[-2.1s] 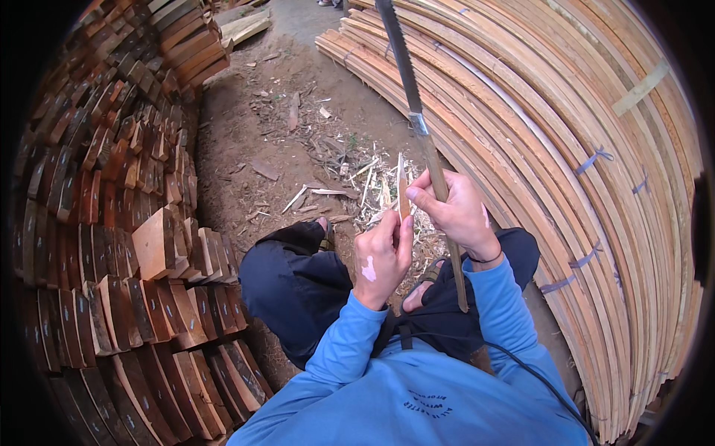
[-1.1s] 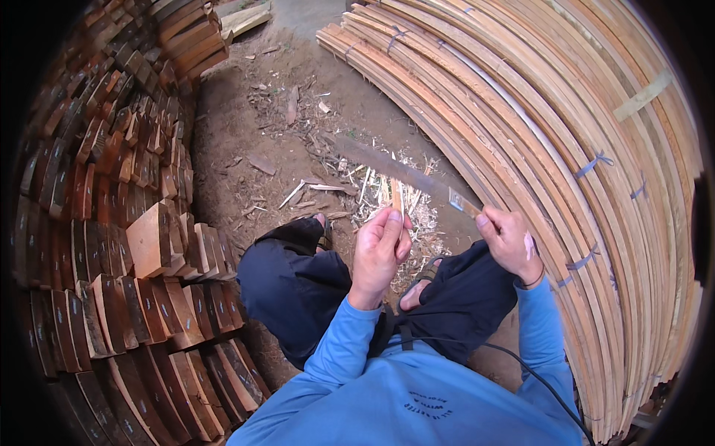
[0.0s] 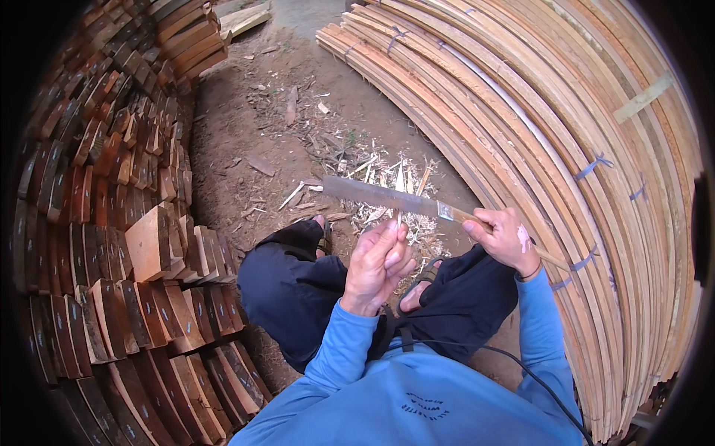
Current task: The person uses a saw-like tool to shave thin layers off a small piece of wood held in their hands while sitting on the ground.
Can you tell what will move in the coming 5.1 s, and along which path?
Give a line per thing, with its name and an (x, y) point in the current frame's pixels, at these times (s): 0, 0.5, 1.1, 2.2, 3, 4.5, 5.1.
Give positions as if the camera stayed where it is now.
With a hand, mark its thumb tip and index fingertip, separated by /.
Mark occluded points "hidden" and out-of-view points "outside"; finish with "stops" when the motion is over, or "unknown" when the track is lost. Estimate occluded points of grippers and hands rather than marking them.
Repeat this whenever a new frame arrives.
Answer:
hand saw with wooden handle: (445, 211) (445, 215) (438, 215) (452, 190) (445, 222) (466, 176) (473, 184)
small pointed piece of wood: (400, 193) (394, 189) (391, 192) (396, 198) (405, 198) (415, 206) (404, 201)
right hand: (468, 215)/(488, 227) (466, 221)/(487, 230) (457, 225)/(480, 233) (466, 206)/(483, 220) (462, 231)/(482, 237) (479, 200)/(496, 215) (480, 202)/(497, 219)

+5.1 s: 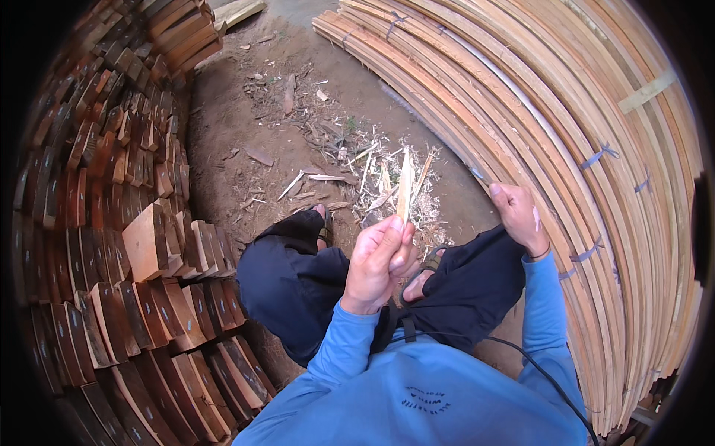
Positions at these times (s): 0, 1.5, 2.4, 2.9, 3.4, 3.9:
hand saw with wooden handle: (476, 173) (472, 169) (464, 210) (467, 211) (498, 140) (452, 159)
small pointed piece of wood: (404, 192) (411, 197) (398, 181) (399, 181) (387, 188) (439, 211)
left hand: (396, 219)/(407, 241) (389, 225)/(398, 250) (404, 226)/(409, 246) (403, 222)/(408, 241) (399, 213)/(410, 226) (434, 236)/(441, 241)
right hand: (484, 191)/(501, 208) (491, 186)/(505, 205) (480, 215)/(500, 222) (480, 218)/(502, 224) (501, 171)/(510, 197) (444, 215)/(442, 218)

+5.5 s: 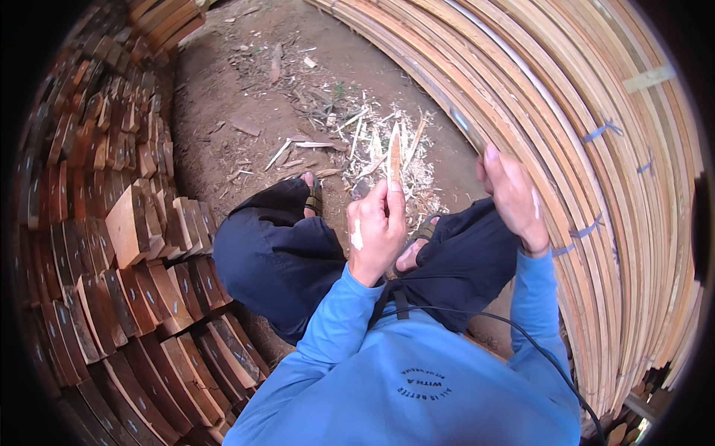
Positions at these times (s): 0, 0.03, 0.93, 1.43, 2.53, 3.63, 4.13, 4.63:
hand saw with wooden handle: (461, 122) (456, 134) (476, 173) (489, 165) (473, 176) (467, 179) (452, 165) (446, 189)
right hand: (473, 159)/(483, 176) (477, 163)/(489, 180) (500, 197)/(519, 211) (510, 188)/(527, 203) (499, 196)/(517, 212) (494, 199)/(513, 213) (479, 177)/(501, 191) (475, 208)/(499, 219)

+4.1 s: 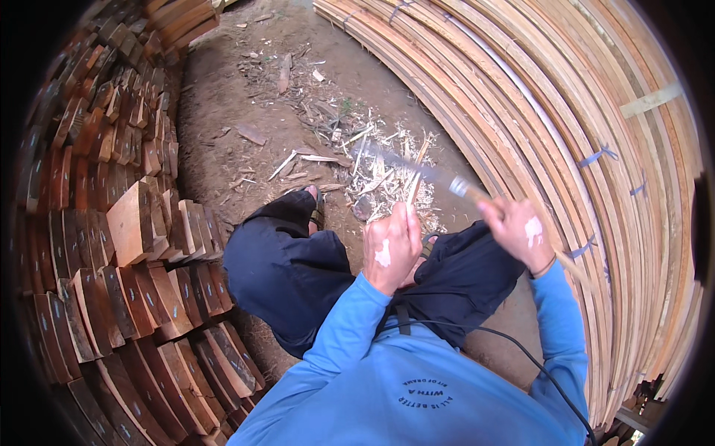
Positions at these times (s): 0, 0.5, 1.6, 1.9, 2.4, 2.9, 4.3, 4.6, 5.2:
hand saw with wooden handle: (459, 187) (454, 210) (453, 202) (486, 169) (479, 177) (482, 139) (461, 219) (472, 180) (459, 209)
small pointed piece of wood: (412, 190) (412, 185) (412, 181) (411, 185) (414, 183) (462, 217) (416, 188) (416, 184) (412, 181)
left hand: (412, 212)/(407, 226) (408, 210)/(405, 221) (405, 205)/(404, 220) (405, 209)/(404, 225) (407, 208)/(404, 224) (445, 233)/(437, 241) (416, 219)/(421, 232) (411, 211)/(419, 233) (401, 206)/(412, 230)
right hand: (485, 201)/(503, 214) (480, 229)/(501, 241) (474, 217)/(494, 227) (501, 187)/(509, 208) (500, 190)/(517, 211) (480, 189)/(477, 196) (480, 235)/(501, 240) (486, 199)/(500, 213) (477, 220)/(497, 228)

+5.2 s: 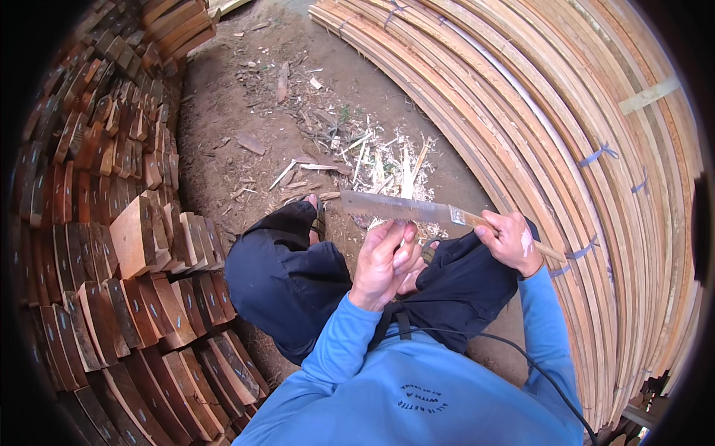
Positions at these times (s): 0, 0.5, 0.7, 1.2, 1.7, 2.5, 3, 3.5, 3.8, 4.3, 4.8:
hand saw with wooden handle: (457, 215) (457, 217) (454, 218) (452, 219) (475, 189) (455, 223) (471, 178) (448, 214) (460, 187) (449, 220) (460, 213)
small pointed piece of wood: (407, 191) (402, 186) (401, 187) (402, 187) (401, 191) (405, 189) (395, 187) (404, 188) (417, 203) (402, 190) (406, 184)
left hand: (397, 216)/(408, 239) (388, 213)/(399, 236) (387, 212)/(397, 236) (388, 215)/(395, 235) (386, 214)/(395, 236) (392, 217)/(398, 240) (384, 208)/(393, 231) (391, 214)/(401, 238) (394, 219)/(402, 242) stops
right hand: (475, 226)/(495, 233) (473, 231)/(489, 241) (471, 229)/(488, 237) (469, 234)/(488, 242) (484, 208)/(497, 225) (471, 235)/(492, 242) (485, 197)/(495, 214) (467, 224)/(487, 234) (478, 197)/(493, 217) (468, 230)/(485, 241) (477, 226)/(493, 237)

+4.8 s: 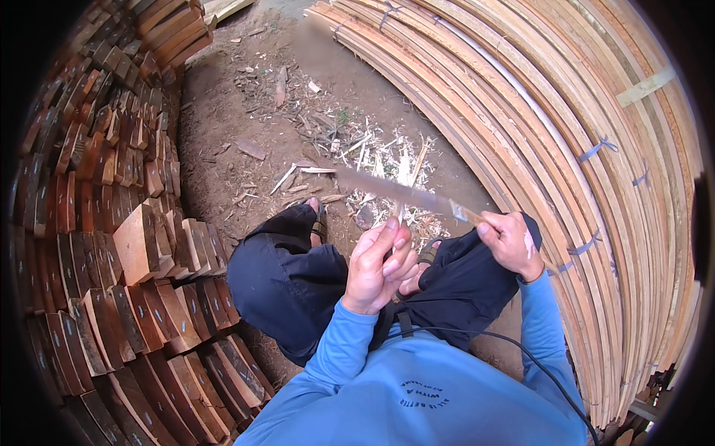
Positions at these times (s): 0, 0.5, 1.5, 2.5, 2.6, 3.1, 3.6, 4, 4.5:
hand saw with wooden handle: (459, 211) (481, 185) (468, 185) (447, 207) (447, 215) (460, 192) (449, 208) (468, 157) (455, 154)
small pointed piece of wood: (402, 184) (389, 191) (388, 189) (393, 183) (397, 185) (401, 193) (407, 187) (420, 206) (460, 229)
left hand: (388, 217)/(398, 244) (389, 217)/(400, 243) (392, 216)/(402, 239) (399, 218)/(406, 242) (401, 220)/(408, 242) (395, 216)/(410, 241) (396, 217)/(403, 244) (401, 230)/(401, 259) (436, 246)/(424, 273)
right hand: (476, 223)/(493, 234) (491, 203)/(503, 220) (482, 201)/(496, 219) (467, 219)/(486, 232) (465, 229)/(485, 238) (474, 209)/(488, 224) (467, 220)/(488, 228) (475, 188)/(479, 201) (471, 214)/(458, 214)

